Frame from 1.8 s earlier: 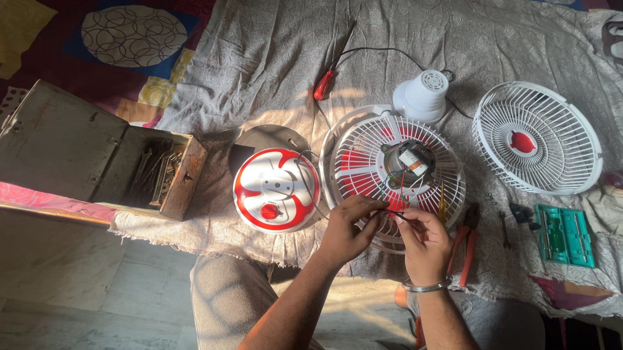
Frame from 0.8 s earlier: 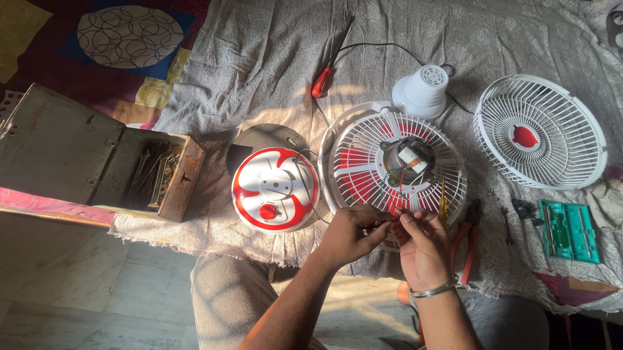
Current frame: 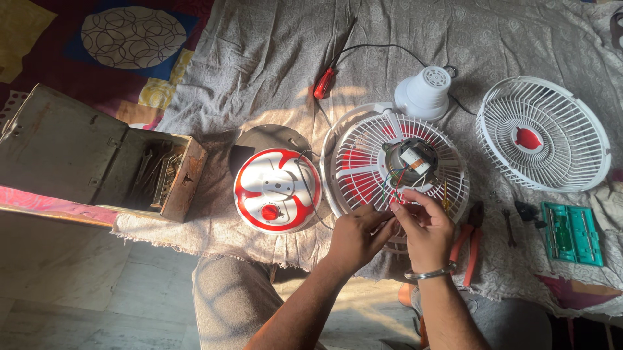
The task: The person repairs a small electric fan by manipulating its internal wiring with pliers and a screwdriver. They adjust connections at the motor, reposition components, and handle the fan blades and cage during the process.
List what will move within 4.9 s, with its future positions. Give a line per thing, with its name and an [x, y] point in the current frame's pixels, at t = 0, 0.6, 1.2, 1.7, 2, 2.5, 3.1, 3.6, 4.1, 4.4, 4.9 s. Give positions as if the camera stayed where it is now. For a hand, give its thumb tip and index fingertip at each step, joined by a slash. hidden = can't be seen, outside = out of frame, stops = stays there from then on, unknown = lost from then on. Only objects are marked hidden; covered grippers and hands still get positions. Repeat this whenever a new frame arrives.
left hand: [394, 225]/[391, 216] [391, 220]/[389, 211] [394, 228]/[390, 219] [394, 227]/[390, 219] [395, 230]/[389, 221] [396, 230]/[390, 223] [394, 230]/[389, 222] [396, 233]/[390, 224] [417, 263]/[411, 259] [395, 239]/[392, 234] [385, 227]/[386, 223]
right hand: [395, 207]/[404, 193] [408, 193]/[406, 189] [403, 187]/[393, 192] [411, 186]/[405, 185] [409, 184]/[403, 184] [408, 183]/[403, 184] [408, 189]/[401, 188] [411, 191]/[406, 189] [431, 180]/[428, 179] [422, 188]/[416, 190] [422, 194]/[411, 195]

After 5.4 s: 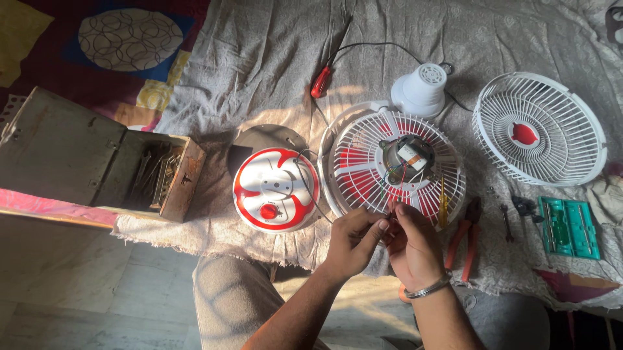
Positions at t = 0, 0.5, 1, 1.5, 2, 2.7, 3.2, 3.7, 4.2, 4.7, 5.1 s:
red and white round fan base: [275, 190] [275, 190] [275, 190] [275, 190] [275, 190] [278, 193] [275, 184] [294, 101] [376, 89] [272, 25] [262, 34]
left hand: [385, 224]/[387, 221] [391, 235]/[392, 226] [392, 235]/[391, 223] [397, 241]/[398, 229] [382, 243]/[385, 221] [257, 186]/[238, 179] [270, 186]/[252, 172] [300, 170]/[266, 118] [378, 162]/[404, 176] [307, 59]/[310, 28] [277, 39]/outside
right hand: [405, 212]/[396, 209] [399, 217]/[407, 200] [392, 217]/[398, 209] [420, 216]/[425, 211] [424, 243]/[424, 234] [426, 250]/[426, 242] [423, 251]/[422, 244] [420, 254]/[421, 246] [418, 255]/[420, 247] [412, 255]/[412, 249] [408, 256]/[411, 248]

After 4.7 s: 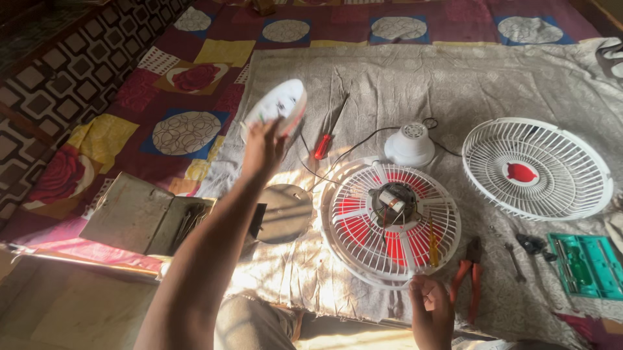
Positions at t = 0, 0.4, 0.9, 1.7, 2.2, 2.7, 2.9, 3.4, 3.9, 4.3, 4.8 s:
yellow screwdriver: [433, 243] [433, 243] [433, 243] [433, 243] [433, 243] [438, 234] [447, 234] [435, 217] [439, 227] [474, 244] [466, 234]
left hand: [288, 132]/[286, 112] [271, 122]/[261, 81] [364, 223]/[347, 184] [371, 219]/[371, 218] [358, 229]/[362, 228] [334, 222]/[340, 222] [350, 229]/[347, 218] [389, 247]/[380, 209] [364, 227]/[368, 219] [343, 227]/[319, 207] [334, 222]/[338, 219]
right hand: [414, 287]/[416, 281] [412, 289]/[415, 281] [410, 286]/[412, 278] [409, 283]/[410, 276] [423, 264]/[426, 257] [430, 241]/[434, 231] [444, 238]/[447, 228] [404, 213]/[407, 213] [408, 222]/[413, 228] [445, 238]/[465, 241] [432, 233]/[440, 241]

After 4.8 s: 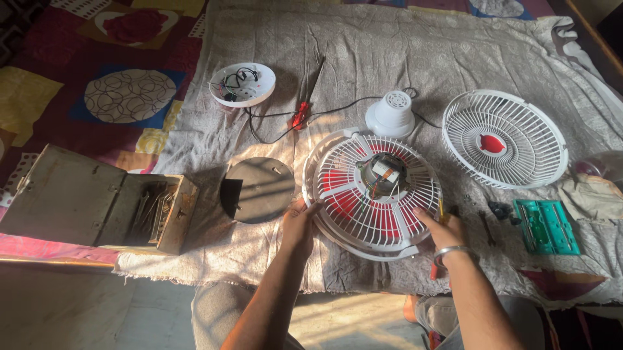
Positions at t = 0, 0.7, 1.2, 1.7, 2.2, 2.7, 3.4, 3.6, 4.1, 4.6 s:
fan cage with motor and red blades: [376, 192] [380, 173] [416, 134] [420, 135] [374, 203] [382, 209] stops
white front fan grille with red center: [503, 139] [503, 139] [503, 139] [503, 139] [503, 139] [503, 139] [508, 137] [508, 138] [528, 124] [512, 135]
dark round base plate: [257, 191] [257, 191] [257, 191] [257, 191] [257, 191] [257, 191] [247, 144] [208, 81] [242, 174] [247, 169]
yellow screwdriver: [442, 210] [453, 214] [485, 214] [509, 207] [435, 219] [493, 187] [490, 181] [494, 182] hidden hidden
left hand: [319, 203]/[323, 200] [312, 207]/[315, 183] [302, 179]/[306, 150] [309, 179]/[315, 166] [311, 214]/[317, 213] [270, 201]/[245, 181] [204, 137]/[202, 136] [160, 107]/[164, 103] [207, 179]/[207, 179] [208, 174]/[204, 172]
right hand: [416, 211]/[420, 218] [427, 224]/[437, 208] [445, 216]/[451, 196] [473, 208]/[480, 191] [415, 222]/[418, 225] [475, 180]/[485, 190] [482, 191]/[494, 188] [486, 188]/[497, 190] [513, 171]/[521, 175] [496, 176]/[509, 180]

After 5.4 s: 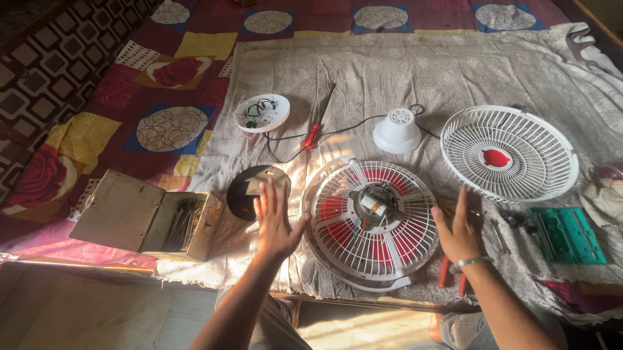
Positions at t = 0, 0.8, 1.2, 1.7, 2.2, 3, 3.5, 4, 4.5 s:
left hand: [309, 214]/[282, 180] [302, 209]/[314, 190] [273, 198]/[284, 187] [278, 204]/[290, 191] [277, 207]/[290, 192] [275, 207]/[286, 193] [277, 212]/[287, 202] [273, 213]/[285, 201] [260, 184]/[270, 176]
right hand: [436, 210]/[467, 187] [382, 273]/[383, 260] [315, 322]/[321, 314] [314, 312]/[324, 303] [308, 317]/[325, 298] [310, 282]/[328, 268] [314, 271]/[332, 261] [311, 278]/[328, 263] [398, 225]/[406, 217]

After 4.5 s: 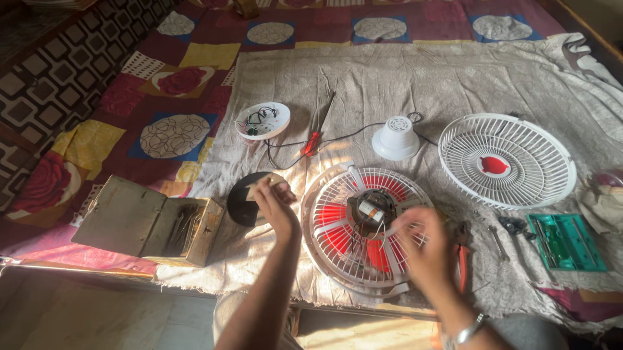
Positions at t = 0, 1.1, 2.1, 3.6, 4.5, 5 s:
left hand: [262, 185]/[271, 178] [329, 228]/[311, 194] [323, 235]/[306, 202] [355, 236]/[354, 234] [353, 243]/[352, 246] [351, 252]/[349, 250]
right hand: [396, 226]/[404, 218] [416, 226]/[436, 195] [415, 229]/[434, 198] [437, 260]/[458, 233] [437, 257]/[459, 231] [500, 245]/[494, 234]

